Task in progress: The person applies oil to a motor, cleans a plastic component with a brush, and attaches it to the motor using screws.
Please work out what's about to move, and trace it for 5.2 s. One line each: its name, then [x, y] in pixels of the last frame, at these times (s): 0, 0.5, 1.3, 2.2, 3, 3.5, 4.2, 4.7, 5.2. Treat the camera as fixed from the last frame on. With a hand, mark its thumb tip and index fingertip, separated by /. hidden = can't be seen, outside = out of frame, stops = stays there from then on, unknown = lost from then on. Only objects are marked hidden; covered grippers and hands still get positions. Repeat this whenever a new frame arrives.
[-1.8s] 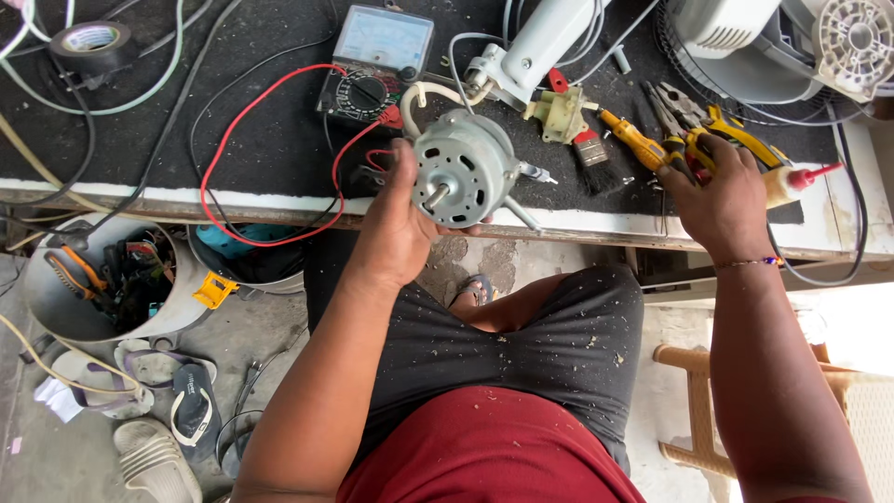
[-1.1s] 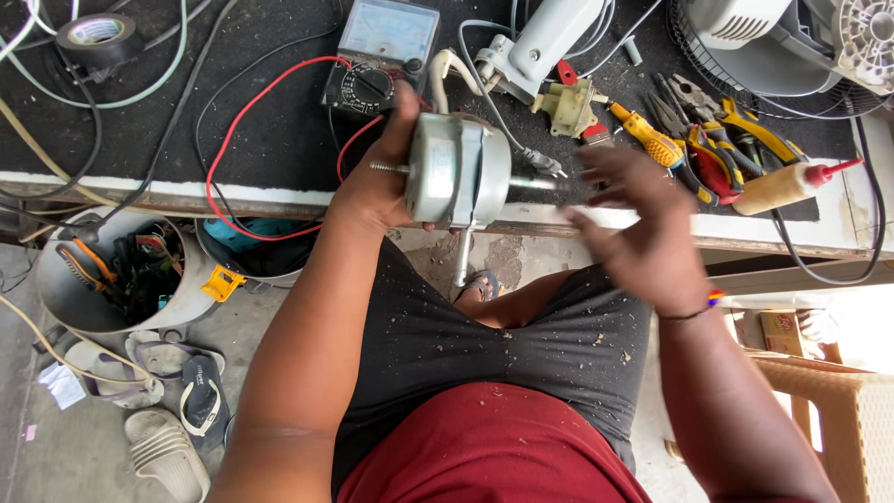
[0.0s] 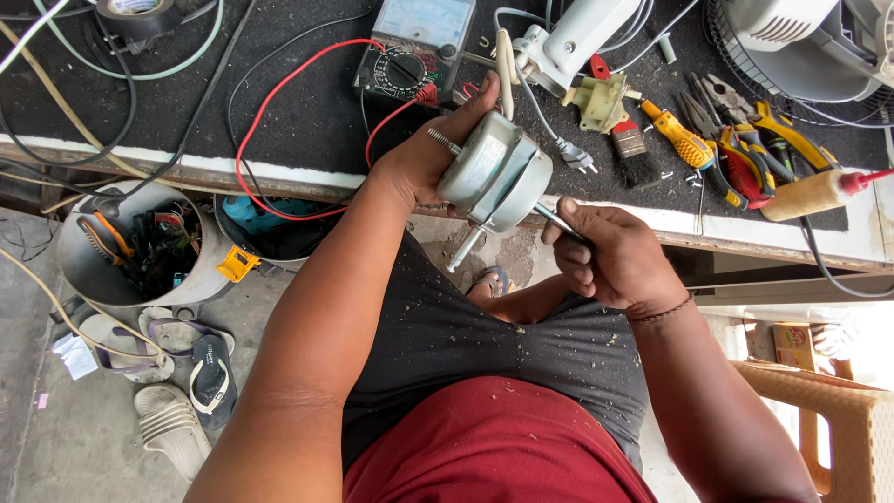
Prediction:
grey metal fan motor: [496, 172] [495, 165] [492, 162] [496, 158] [532, 151] [528, 143] stops
oil bottle with red nozzle: [812, 194] [812, 194] [812, 194] [812, 194] [820, 200] [811, 135] [614, 98] [604, 94] [610, 87]
left hand: [496, 79]/[498, 137] [489, 71]/[520, 116] [481, 65]/[515, 111] [474, 63]/[516, 118] [500, 135]/[531, 138] [489, 111]/[522, 130] stops
right hand: [567, 202]/[548, 238] [563, 204]/[539, 228] [544, 215]/[552, 196] [576, 204]/[576, 232] [789, 181]/[818, 185] [734, 168]/[850, 119] [632, 60]/[615, 43] [635, 55]/[593, 55] [631, 48]/[595, 51]

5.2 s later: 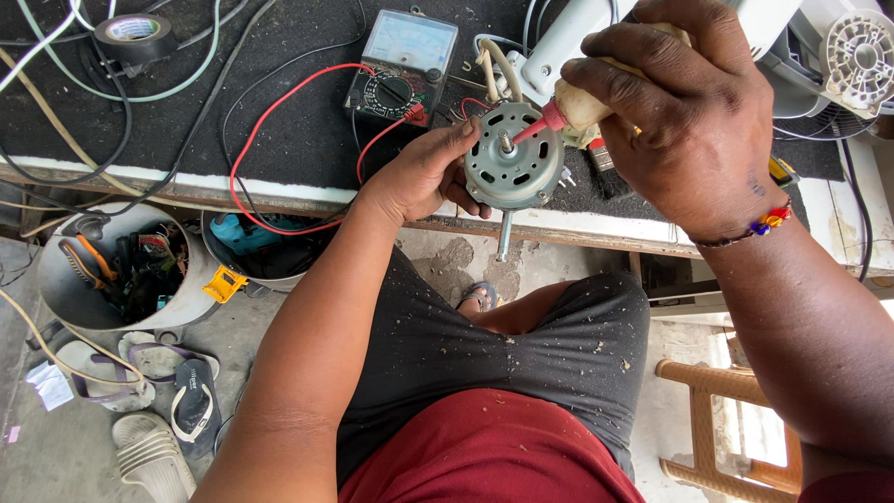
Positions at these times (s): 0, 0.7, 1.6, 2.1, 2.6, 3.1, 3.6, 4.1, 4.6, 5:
grey metal fan motor: [513, 155] [515, 155] [512, 159] [503, 158] [540, 207] [523, 250] [518, 262] [522, 262] [524, 263] [536, 260]
oil bottle with red nozzle: [587, 98] [852, 143] [782, 204] [763, 205] stops
left hand: [477, 127]/[501, 143] [475, 127]/[507, 145] [478, 127]/[511, 140] [473, 110]/[501, 152] [489, 174]/[523, 214] [484, 232]/[515, 256] [477, 240]/[511, 270] [481, 240]/[512, 269] [482, 240]/[514, 276] [496, 236]/[524, 257]
right hand: [604, 66]/[572, 69] [843, 142]/[880, 108] [759, 222]/[792, 201] [522, 227]/[539, 204] [555, 266]/[560, 262] [544, 280]/[525, 295] [534, 293]/[523, 309] [533, 301]/[517, 305] [540, 293]/[540, 317] [539, 280]/[541, 303]

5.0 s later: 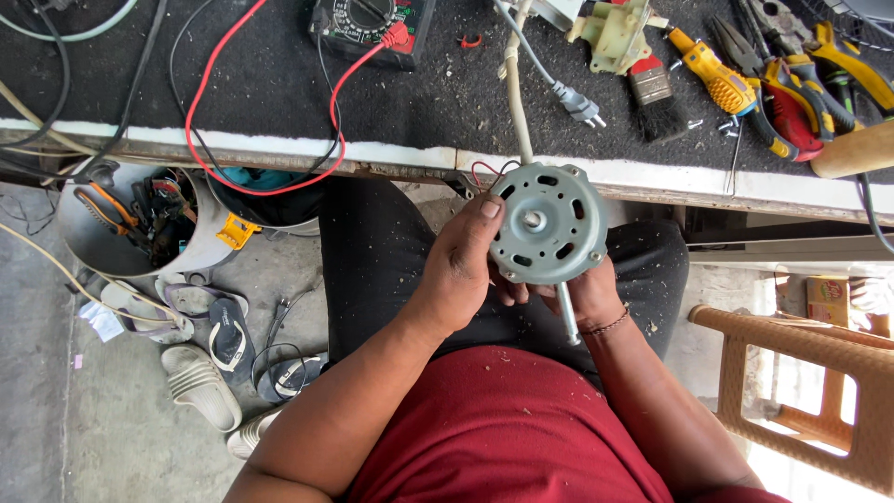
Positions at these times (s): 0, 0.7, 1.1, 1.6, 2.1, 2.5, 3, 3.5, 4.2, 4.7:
left hand: [492, 199]/[529, 222] [484, 200]/[523, 248] [474, 194]/[517, 252] [476, 196]/[522, 235] [470, 193]/[519, 244] [483, 197]/[522, 245] [479, 193]/[525, 244] [477, 197]/[523, 239] [487, 199]/[525, 243] [473, 198]/[522, 246]
right hand: [549, 244]/[550, 271] [565, 259]/[567, 280] [572, 221]/[541, 271] [559, 242]/[556, 274] [570, 245]/[557, 270] [552, 233]/[529, 273] [566, 231]/[554, 285] [568, 249]/[568, 279] [554, 252]/[543, 268] [562, 258]/[556, 275]

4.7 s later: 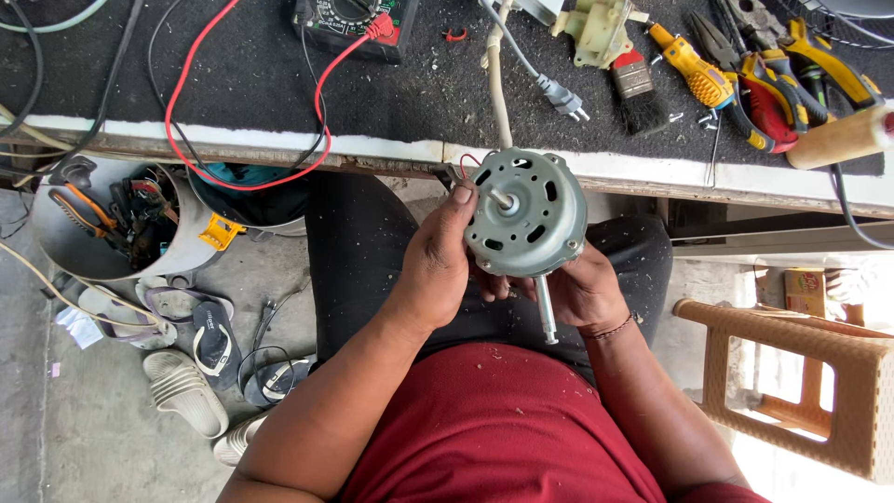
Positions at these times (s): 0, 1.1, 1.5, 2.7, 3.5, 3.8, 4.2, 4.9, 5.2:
grey metal fan motor: [524, 212] [527, 214] [524, 205] [484, 192] [468, 100] [501, 82] [541, 94] [538, 98] [549, 104]
cream plastic gearbox: [599, 28] [599, 28] [599, 28] [599, 28] [599, 28] [599, 28] [599, 28] [670, 9] [704, 64]
left hand: [463, 188]/[512, 237] [472, 193]/[510, 207] [461, 185]/[509, 238] [427, 180]/[476, 173] [437, 105]/outside [509, 89]/outside [558, 104]/outside [564, 143]/[508, 7] [622, 129]/outside
right hand: [551, 250]/[545, 268] [541, 250]/[551, 263] [550, 247]/[552, 259] [857, 145]/outside [638, 105]/[665, 6] [612, 99]/[627, 33] [610, 82]/outside [663, 52]/outside [694, 121]/[754, 1]

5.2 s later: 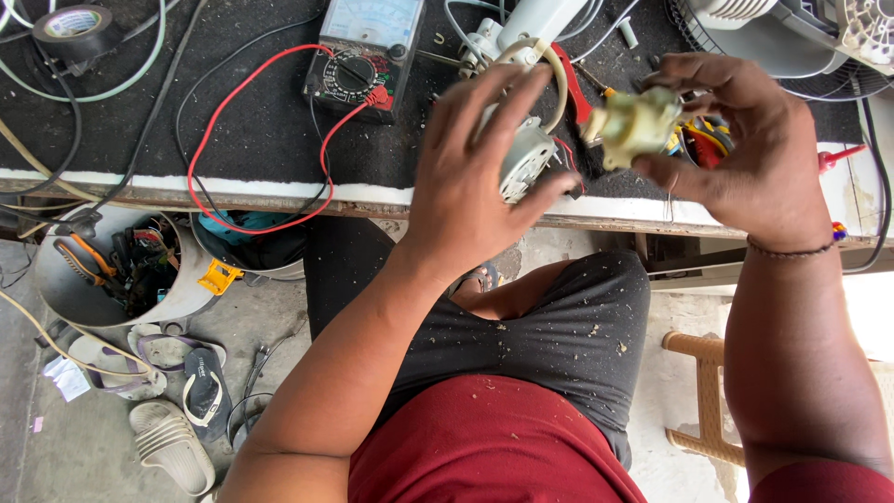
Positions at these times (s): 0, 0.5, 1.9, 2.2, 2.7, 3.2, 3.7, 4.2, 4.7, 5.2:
cream plastic gearbox: [636, 123] [592, 222] [543, 268] [538, 272] [541, 279] [543, 282] [537, 267] [551, 281] [557, 297] [550, 301]
red-handled paintbrush: [583, 116] [583, 116] [698, 261] [697, 266] [678, 259] [688, 273] [668, 287] [748, 305] [710, 319] [733, 317]
left hand: [579, 174]/[539, 73] [603, 276]/[601, 183] [558, 302]/[550, 234] [553, 308]/[544, 235] [557, 316]/[548, 244] [560, 320]/[548, 251] [549, 302]/[532, 235] [563, 321]/[554, 244] [569, 338]/[570, 247] [575, 346]/[577, 263]
right hand: [638, 167]/[671, 76] [643, 243]/[637, 139] [650, 260]/[654, 246] [653, 263]/[663, 248] [642, 265]/[643, 265] [648, 272]/[650, 275] [626, 291]/[624, 293] [724, 289]/[748, 284] [670, 322]/[654, 323] [713, 333]/[712, 316]

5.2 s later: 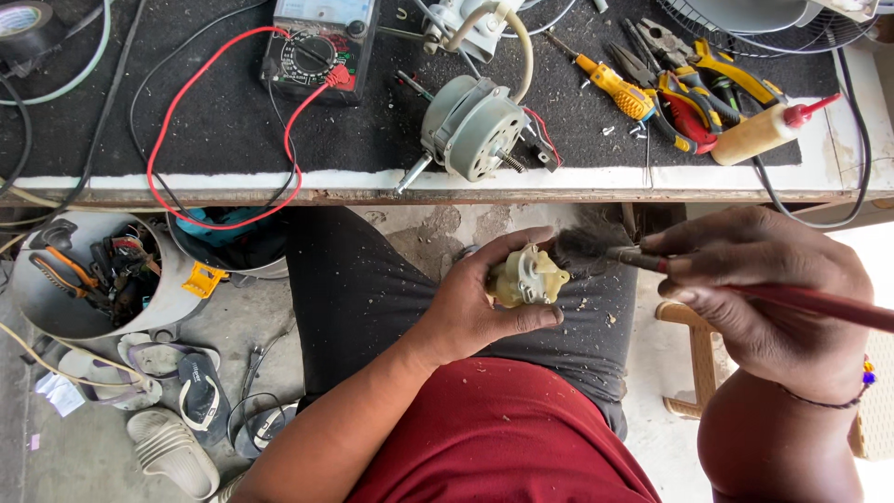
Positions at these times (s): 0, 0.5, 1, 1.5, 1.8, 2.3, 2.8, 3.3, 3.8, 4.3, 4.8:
cream plastic gearbox: [527, 277] [525, 281] [528, 292] [529, 287] [530, 289] [520, 275] [513, 260] [513, 260] [512, 264] [518, 263] [523, 265]
red-handled paintbrush: [705, 277] [669, 291] [651, 257] [694, 251] [675, 253] [680, 283] [688, 298] [712, 272] [657, 295] [690, 277] [719, 278]
left hand: [555, 321]/[554, 236] [554, 318]/[554, 231] [552, 333]/[555, 224] [556, 327]/[547, 214] [565, 330]/[553, 212] [558, 321]/[545, 213] [539, 297]/[532, 208] [540, 290]/[521, 202] [530, 290]/[523, 209] [543, 308]/[516, 240] [536, 303]/[516, 248]
right hand: [687, 295]/[686, 278] [649, 293]/[603, 281] [619, 256]/[606, 262] [650, 251]/[670, 238] [629, 250]/[621, 255] [630, 277]/[613, 276] [635, 289]/[648, 277] [679, 252]/[696, 246] [611, 291]/[596, 276] [640, 263]/[644, 260] [692, 268]/[716, 255]

